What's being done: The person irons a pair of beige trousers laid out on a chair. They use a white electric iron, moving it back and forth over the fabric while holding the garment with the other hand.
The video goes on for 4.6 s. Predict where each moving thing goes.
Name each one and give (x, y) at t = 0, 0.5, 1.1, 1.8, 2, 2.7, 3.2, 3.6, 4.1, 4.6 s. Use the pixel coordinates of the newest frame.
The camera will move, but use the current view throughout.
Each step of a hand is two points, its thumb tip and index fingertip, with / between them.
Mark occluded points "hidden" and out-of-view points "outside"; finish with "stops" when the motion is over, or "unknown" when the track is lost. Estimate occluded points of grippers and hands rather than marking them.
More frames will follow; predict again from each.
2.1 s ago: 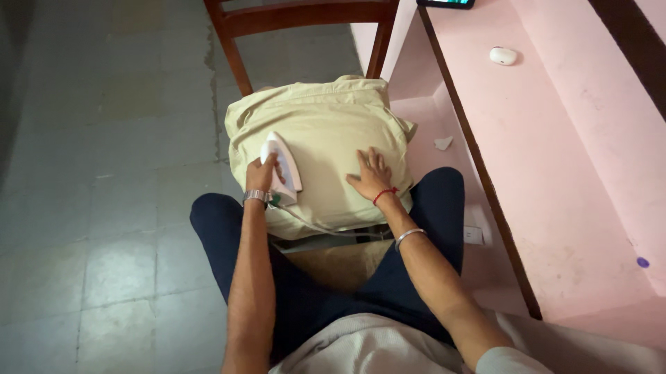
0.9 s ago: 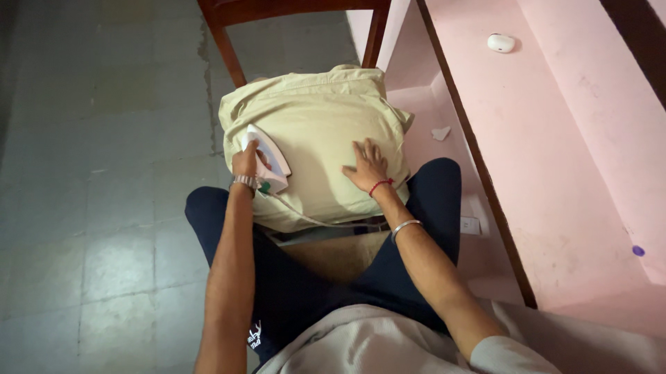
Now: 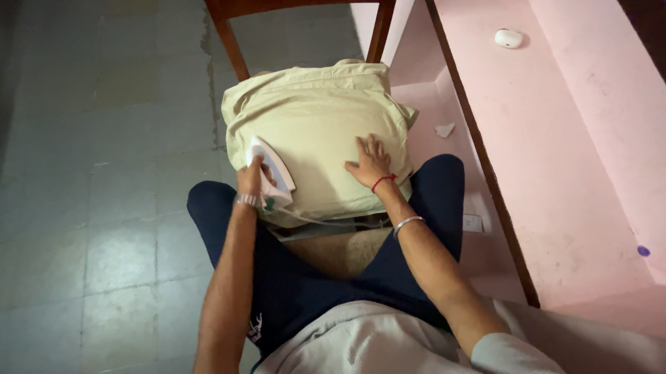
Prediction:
white and blue electric iron: (271, 170) (260, 159) (293, 184) (319, 156) (333, 157) (347, 146) (322, 163) (371, 140) (347, 167) (345, 152)
left hand: (260, 156)/(266, 168) (248, 139)/(254, 151) (291, 174)/(295, 190) (312, 148)/(310, 152) (291, 163)/(277, 147) (291, 179)/(273, 154) (284, 174)/(273, 151) stops
right hand: (344, 165)/(358, 137) (344, 166)/(357, 137) (343, 161)/(355, 137) (322, 164)/(328, 158) (343, 153)/(347, 140) (356, 143)/(357, 124) (327, 161)/(330, 138) (377, 134)/(382, 120) (358, 165)/(359, 155) (345, 150)/(360, 141)

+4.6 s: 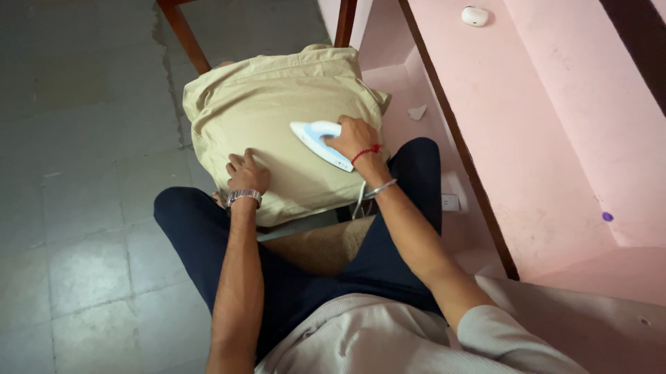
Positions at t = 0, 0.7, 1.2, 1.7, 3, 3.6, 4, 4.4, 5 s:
white and blue electric iron: (325, 143) (331, 137) (317, 145) (314, 147) (333, 166) (315, 143) (317, 148) (316, 183) (309, 137)
left hand: (264, 170)/(248, 149) (265, 170)/(249, 149) (267, 168)/(247, 149) (273, 159)/(262, 136) (280, 166)/(268, 141) (281, 165)/(269, 141) (276, 165)/(271, 141) (270, 170)/(273, 145) (266, 169)/(259, 142)
right hand: (324, 141)/(338, 130) (325, 133)/(348, 122) (309, 127)/(328, 130) (309, 131)/(325, 129) (328, 155)/(343, 158) (313, 118)/(326, 124) (312, 127)/(325, 133) (306, 177)/(321, 169) (299, 132)/(313, 119)

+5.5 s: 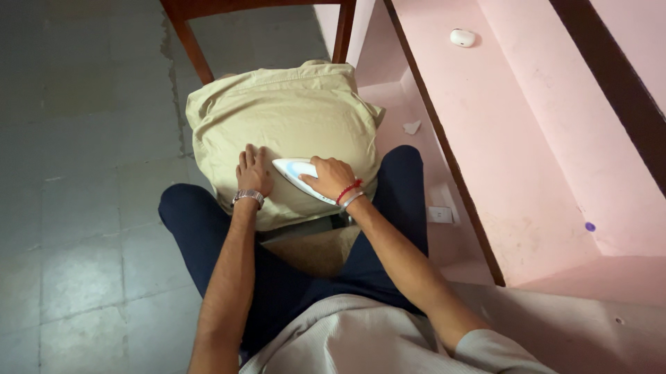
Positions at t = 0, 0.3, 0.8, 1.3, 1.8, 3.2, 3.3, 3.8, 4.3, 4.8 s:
white and blue electric iron: (307, 179) (310, 160) (315, 175) (349, 145) (356, 155) (314, 174) (301, 180) (324, 155) (314, 174) (298, 157)
left hand: (268, 174)/(261, 147) (269, 175)/(263, 148) (272, 174)/(265, 147) (283, 181)/(266, 150) (278, 179)/(265, 149) (260, 173)/(265, 152) (259, 172)/(265, 152) (260, 173)/(264, 153) (271, 168)/(264, 151) (306, 164)/(298, 156)
right hand: (300, 175)/(314, 167) (302, 149)/(318, 148) (307, 173)/(324, 166) (342, 127)/(361, 131) (348, 138)/(361, 141) (302, 170)/(320, 166) (290, 180)/(308, 174) (313, 142)/(332, 146) (304, 155)/(314, 171) (309, 141)/(315, 153)

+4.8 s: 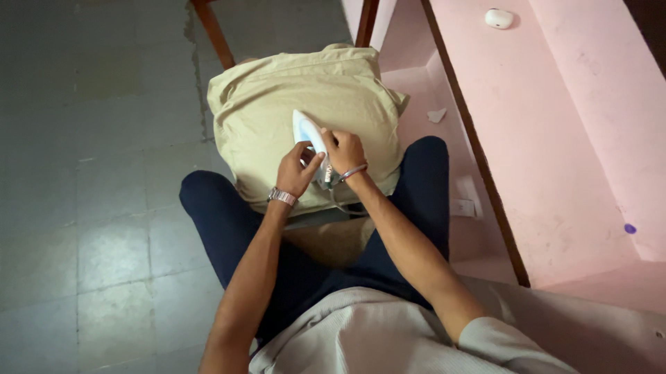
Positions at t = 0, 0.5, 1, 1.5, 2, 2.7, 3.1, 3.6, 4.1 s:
white and blue electric iron: (312, 146) (306, 145) (286, 168) (273, 152) (286, 158) (280, 150) (280, 146) (255, 146) (285, 171)
left hand: (320, 154)/(313, 145) (303, 145)/(299, 141) (286, 157)/(286, 156) (264, 132)/(270, 144) (279, 144)/(284, 154) (270, 128)/(278, 141) (273, 129)/(275, 143) (233, 122)/(245, 135) (285, 160)/(286, 164)
right hand: (324, 130)/(330, 142) (341, 137)/(350, 123) (336, 136)/(351, 117) stops

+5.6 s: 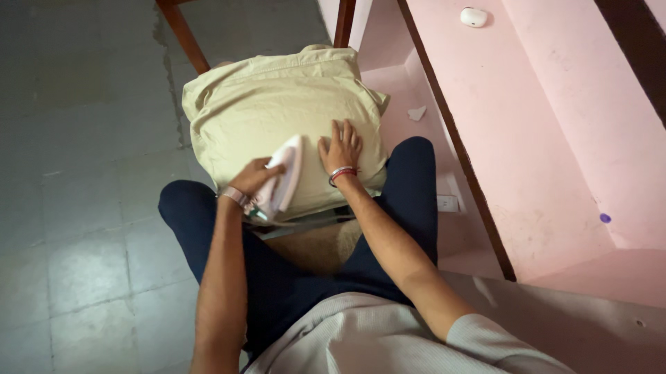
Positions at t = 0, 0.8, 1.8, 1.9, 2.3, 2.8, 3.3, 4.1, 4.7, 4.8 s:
white and blue electric iron: (279, 179) (269, 151) (398, 96) (391, 99) (381, 100) (382, 100) (380, 91) (379, 58) (315, 134) (300, 155)
beige trousers: (284, 132) (284, 132) (284, 132) (284, 132) (279, 131) (280, 128) (280, 128) (277, 113) (284, 118) (284, 117)
left hand: (282, 169)/(279, 167) (267, 147)/(264, 149) (218, 146)/(212, 144) (229, 148)/(214, 146) (225, 148)/(222, 150) (221, 146)/(220, 145) (219, 139)/(215, 139) (224, 131)/(209, 114) (218, 162)/(208, 163) (222, 164)/(211, 165)
right hand: (320, 140)/(334, 121) (304, 142)/(308, 138) (364, 119)/(366, 107) (362, 122)/(367, 112) (360, 115)/(366, 115) (360, 117)/(367, 114) (360, 109)/(363, 106) (361, 81)/(364, 77) (307, 140)/(312, 151) (293, 153)/(301, 165)

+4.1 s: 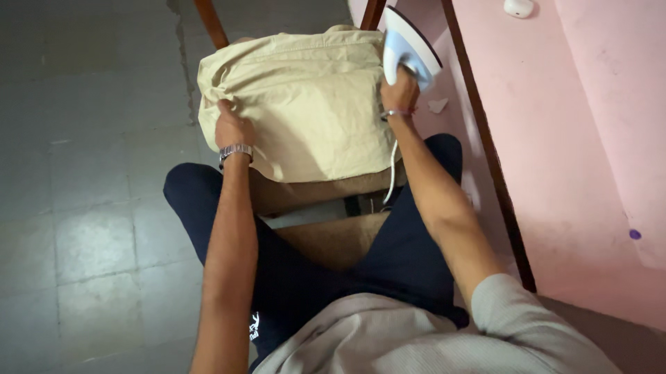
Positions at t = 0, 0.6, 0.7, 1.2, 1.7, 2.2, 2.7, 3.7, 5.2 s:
white and blue electric iron: (409, 50) (339, 129) (321, 150) (346, 154) (363, 149) (320, 167) (380, 138) (343, 130) (304, 161)
left hand: (242, 119)/(227, 101) (232, 150)/(222, 150) (237, 153)/(225, 153) (221, 148)/(213, 150) (260, 146)/(251, 147) (269, 145)/(265, 143) (274, 152)/(250, 147) (356, 127)/(338, 122) (305, 154)/(305, 158)
right hand: (388, 74)/(391, 70) (331, 135)/(334, 146) (314, 148)/(322, 160) (338, 137)/(349, 152) (356, 130)/(364, 136) (310, 154)/(322, 161) (381, 112)/(390, 124) (367, 129)/(374, 123) (366, 135)/(375, 122)

